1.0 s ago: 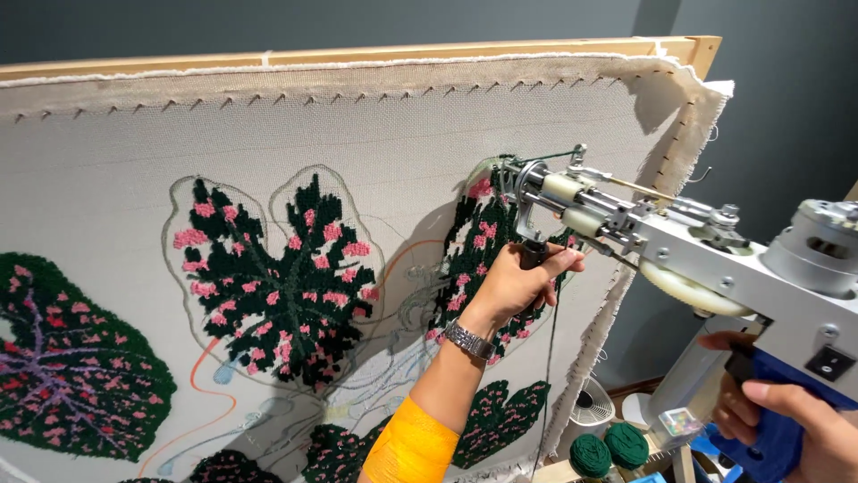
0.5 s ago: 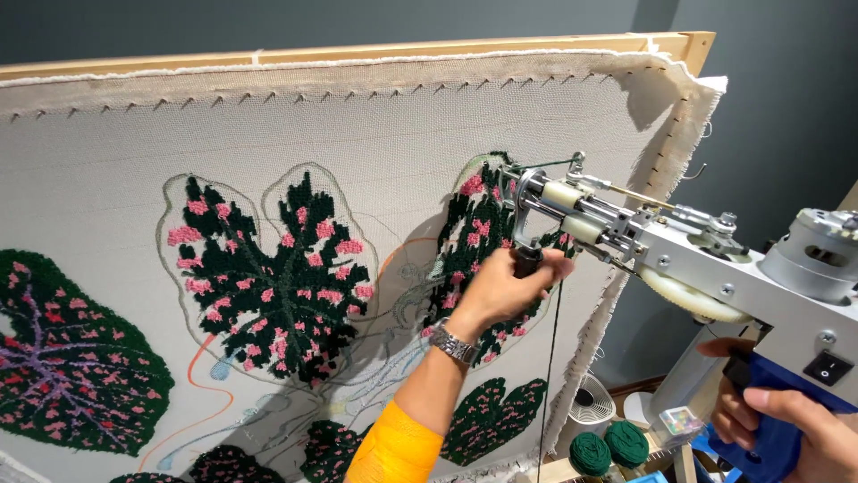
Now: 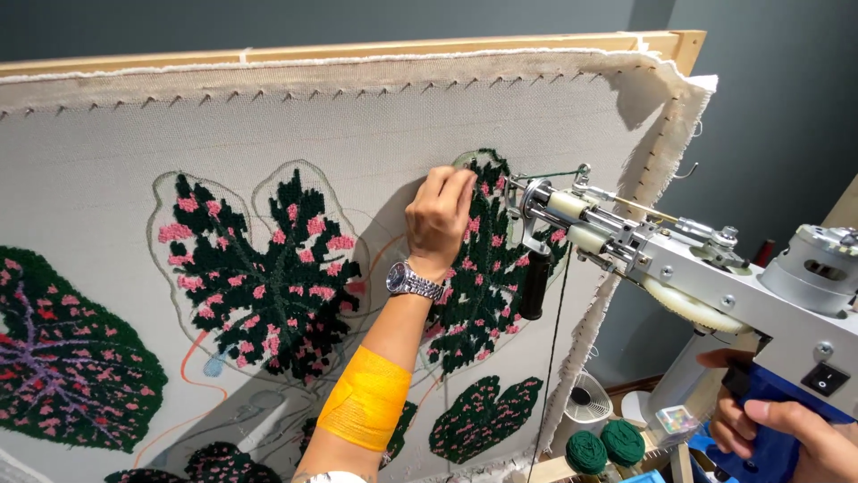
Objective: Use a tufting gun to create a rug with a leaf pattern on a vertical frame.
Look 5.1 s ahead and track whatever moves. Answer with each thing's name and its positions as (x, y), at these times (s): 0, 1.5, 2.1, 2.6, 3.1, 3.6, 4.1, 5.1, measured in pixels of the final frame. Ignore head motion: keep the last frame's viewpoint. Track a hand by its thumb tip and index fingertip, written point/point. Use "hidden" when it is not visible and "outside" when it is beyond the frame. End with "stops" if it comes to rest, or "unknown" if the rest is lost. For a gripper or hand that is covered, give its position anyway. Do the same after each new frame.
white and blue tufting gun: (731, 299) (686, 274) (687, 265) (660, 254) (612, 256) (625, 249) (697, 262) (666, 273)
left hand: (474, 183)/(468, 175) (549, 267)/(549, 272) (536, 254)/(548, 251) (532, 244)/(537, 251) (513, 222)/(519, 230) (521, 211)/(526, 224) (553, 236)/(564, 237) (549, 264)/(546, 269)
right hand: (754, 407)/(717, 369) (714, 381)/(680, 341) (715, 372)/(676, 333) (686, 355)/(657, 324) (605, 338)/(593, 326) (618, 330)/(607, 318) (723, 372)/(686, 334) (692, 380)/(669, 347)

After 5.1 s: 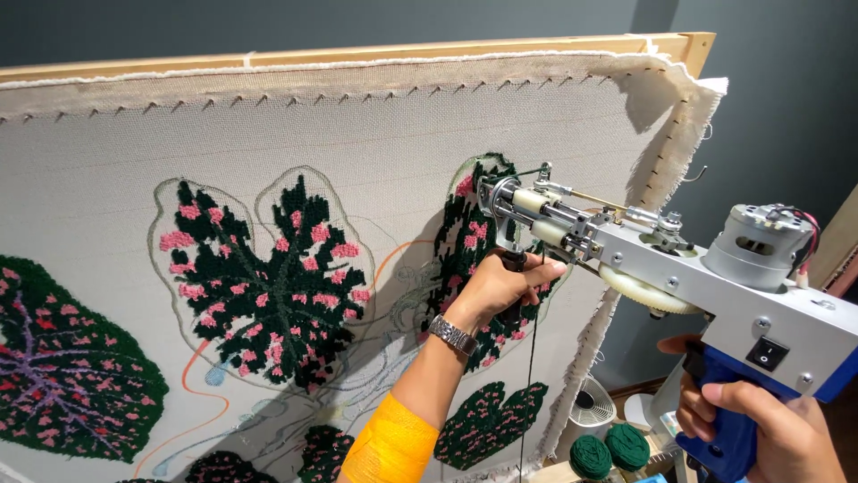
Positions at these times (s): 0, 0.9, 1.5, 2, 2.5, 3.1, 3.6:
white and blue tufting gun: (681, 279) (613, 269) (667, 260) (724, 294) (717, 351) (704, 385) (645, 436)
left hand: (560, 270)/(556, 276) (520, 227)/(520, 236) (542, 231)/(540, 227) (571, 246)/(574, 248) (460, 188)/(440, 178) (428, 218)/(425, 235) (529, 430)/(511, 396)
right hand: (710, 390)/(683, 355) (604, 351)/(595, 337) (677, 358)/(651, 327) (746, 405)/(682, 351) (746, 461)/(685, 397) outside/(680, 440) outside/(654, 472)

